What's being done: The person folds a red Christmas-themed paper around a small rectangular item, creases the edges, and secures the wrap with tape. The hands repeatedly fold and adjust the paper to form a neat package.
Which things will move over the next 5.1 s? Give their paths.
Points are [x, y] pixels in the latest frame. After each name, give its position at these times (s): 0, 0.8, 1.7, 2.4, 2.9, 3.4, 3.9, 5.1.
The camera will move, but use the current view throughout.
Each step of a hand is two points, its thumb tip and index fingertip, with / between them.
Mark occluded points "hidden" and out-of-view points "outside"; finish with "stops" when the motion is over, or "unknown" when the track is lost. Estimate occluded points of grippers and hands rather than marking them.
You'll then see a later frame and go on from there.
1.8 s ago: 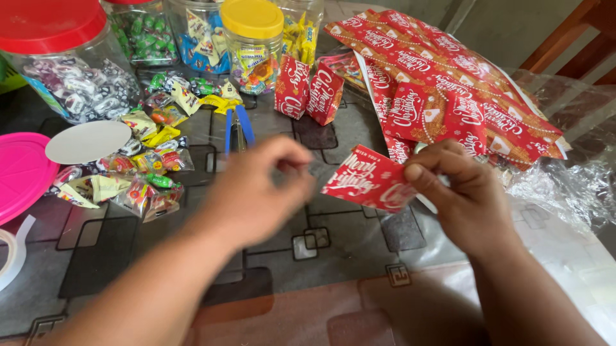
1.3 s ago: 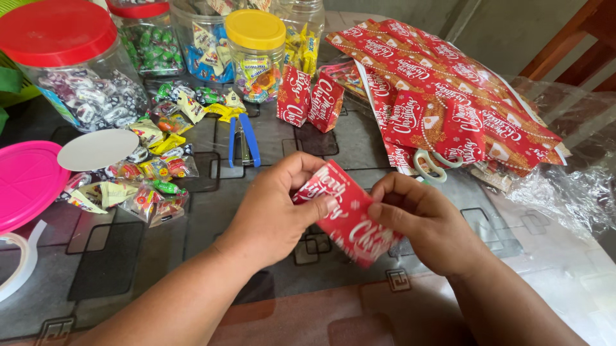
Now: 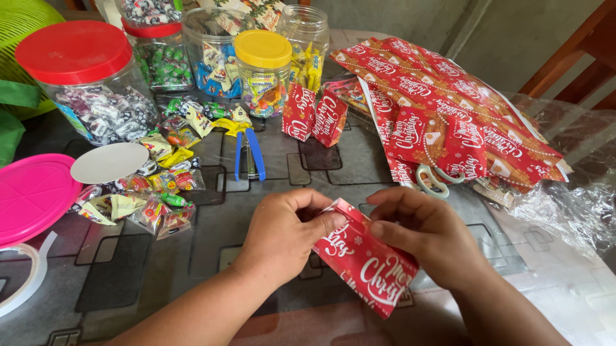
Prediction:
folded red Christmas wrapping paper piece: [366, 259] [349, 211] [348, 205] [350, 199] [354, 188] [352, 191] [355, 205] [360, 220]
left hand: [341, 219]/[340, 217] [312, 193]/[299, 179] [313, 190]/[299, 185] [316, 196]/[299, 187] [321, 209]/[317, 176] [319, 207]/[318, 179] [312, 193]/[310, 168] [324, 199]/[336, 187]
right hand: [376, 227]/[368, 205] [396, 211]/[395, 193] [397, 204]/[403, 181] [391, 204]/[392, 183] [395, 199]/[398, 174] [396, 199]/[396, 180] [404, 200]/[403, 182] [380, 210]/[382, 195]

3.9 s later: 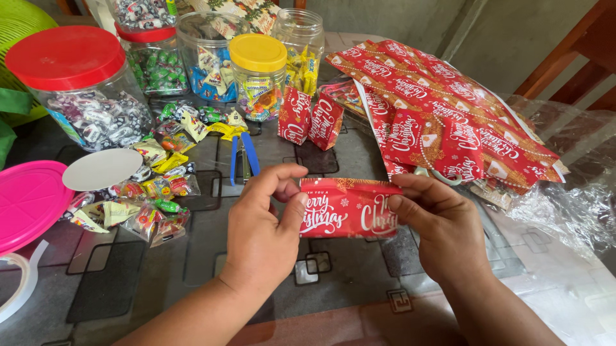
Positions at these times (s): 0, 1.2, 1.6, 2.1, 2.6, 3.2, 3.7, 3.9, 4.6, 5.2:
folded red Christmas wrapping paper piece: [348, 208] [352, 223] [354, 249] [348, 248] [350, 245] [336, 210] [342, 199] [342, 202] [337, 207] [338, 210]
left hand: [304, 196]/[302, 172] [316, 203]/[328, 190] [349, 231]/[351, 221] [335, 226]/[329, 225] [331, 221]/[324, 220] [330, 205]/[338, 215] [337, 220]/[334, 228] [339, 218]/[339, 219] [341, 222]/[340, 217] [342, 220]/[338, 226]
right hand: [397, 202]/[396, 184] [373, 213]/[375, 197] [363, 232]/[364, 223] [370, 228]/[374, 220] [365, 233]/[367, 218] [353, 230]/[349, 215] [355, 222]/[360, 198] [355, 224]/[356, 200] [352, 227]/[362, 215] [355, 225]/[358, 214]

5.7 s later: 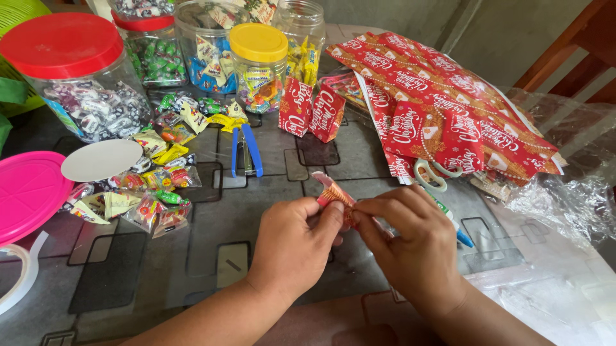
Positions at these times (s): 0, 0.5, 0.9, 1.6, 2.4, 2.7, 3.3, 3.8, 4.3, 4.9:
folded red Christmas wrapping paper piece: [340, 199] [349, 190] [335, 196] [329, 200] [345, 216] [349, 225] [351, 232] [357, 227] [357, 224] [364, 225]
left hand: [342, 204]/[342, 220] [342, 202]/[343, 216] [324, 188]/[327, 201] [326, 197]/[326, 200] [347, 221]/[345, 207] [341, 217]/[333, 217] [349, 220]/[342, 220] [349, 223]/[338, 220] [335, 224]/[326, 215] [339, 220]/[332, 211]
right hand: [357, 213]/[361, 205] [347, 225]/[346, 209] [349, 217]/[352, 205] [348, 222]/[348, 210] [358, 224]/[358, 210] [362, 221]/[363, 204] [361, 223]/[362, 213] [373, 216]/[374, 213] [385, 215]/[386, 211] [383, 223]/[383, 206]

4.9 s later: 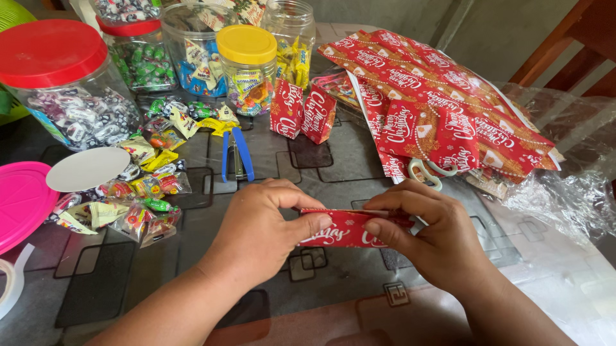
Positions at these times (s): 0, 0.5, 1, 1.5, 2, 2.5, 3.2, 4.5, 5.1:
folded red Christmas wrapping paper piece: [352, 229] [353, 235] [352, 229] [352, 242] [355, 242] [355, 242] [353, 249] [347, 207] [348, 231]
left hand: [327, 225]/[320, 215] [344, 229]/[338, 218] [331, 217]/[332, 212] [347, 238]/[338, 234] [346, 235]/[338, 236] [348, 227]/[341, 227] [331, 228]/[329, 224] [325, 205]/[323, 203] [324, 198]/[325, 199]
right hand: [371, 227]/[372, 210] [370, 225]/[370, 220] [377, 217]/[379, 214] [360, 231]/[363, 228] [365, 234]/[366, 228] [389, 222]/[389, 223] [377, 227]/[372, 222] [372, 199]/[363, 202] [368, 213]/[361, 218]

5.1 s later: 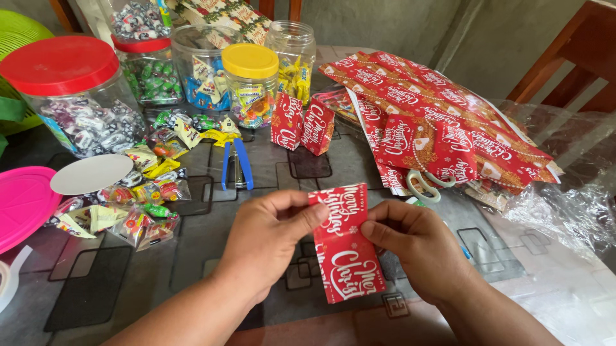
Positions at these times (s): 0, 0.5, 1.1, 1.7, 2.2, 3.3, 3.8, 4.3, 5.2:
folded red Christmas wrapping paper piece: [346, 243] [347, 241] [352, 222] [372, 198] [349, 248] [334, 227] [332, 245] [332, 246] [337, 246]
left hand: [323, 210]/[324, 212] [316, 202]/[315, 203] [332, 212]/[329, 226] [336, 234]/[333, 239] [309, 254]/[298, 249] [300, 251]/[302, 245] [296, 268]/[295, 266] [292, 252]/[285, 263] [303, 264]/[290, 266]
right hand: [366, 226]/[360, 231] [367, 226]/[362, 232] [379, 213]/[373, 216] [401, 200]/[396, 198] [378, 227]/[372, 194] [376, 256]/[371, 242] [373, 269]/[368, 259] [373, 261]/[373, 255] [360, 260]/[372, 256]

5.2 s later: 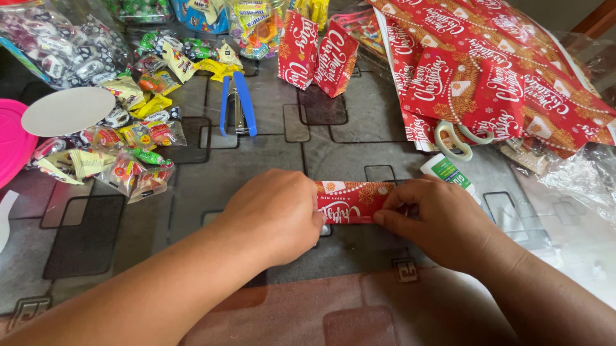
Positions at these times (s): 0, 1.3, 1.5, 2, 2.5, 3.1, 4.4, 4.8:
left hand: [315, 219]/[300, 219] [307, 216]/[301, 208] [309, 216]/[301, 209] [311, 217]/[305, 208] [336, 213]/[334, 222] [333, 264]/[331, 241] [279, 238]/[293, 215] [302, 236]/[311, 220]
right hand: [377, 218]/[390, 213] [375, 217]/[389, 214] [375, 215]/[389, 213] [374, 217]/[390, 216] [383, 228]/[363, 219] [388, 266]/[351, 215] [429, 243]/[408, 219] [398, 237]/[382, 202]

